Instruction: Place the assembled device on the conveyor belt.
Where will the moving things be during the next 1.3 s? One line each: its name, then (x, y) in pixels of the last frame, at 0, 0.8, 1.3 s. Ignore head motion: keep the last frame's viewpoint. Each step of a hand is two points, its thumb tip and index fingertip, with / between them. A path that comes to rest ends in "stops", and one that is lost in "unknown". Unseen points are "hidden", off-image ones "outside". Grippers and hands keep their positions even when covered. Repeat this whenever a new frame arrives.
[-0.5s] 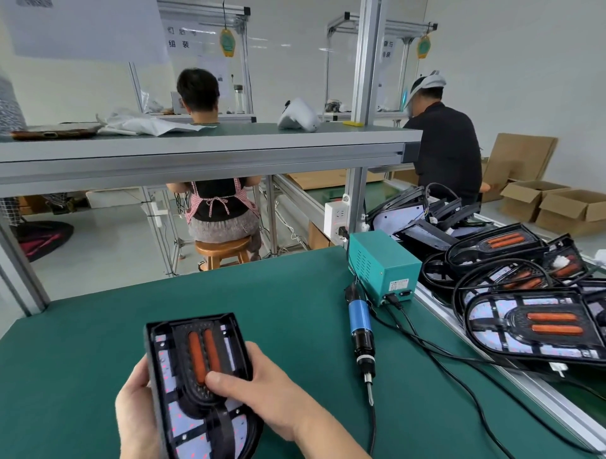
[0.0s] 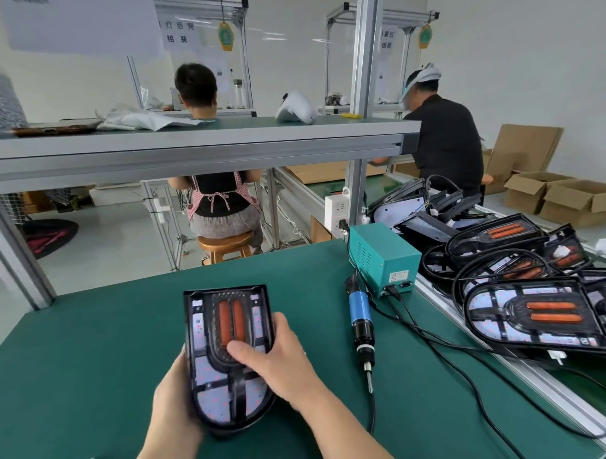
black lamp device with two orange strips: (230, 356) (344, 270) (522, 272)
left hand: (192, 343)/(215, 332) (256, 343)/(266, 353) (263, 350)/(267, 353)
right hand: (227, 347)/(247, 326) (344, 275)/(347, 266) (515, 279)/(534, 274)

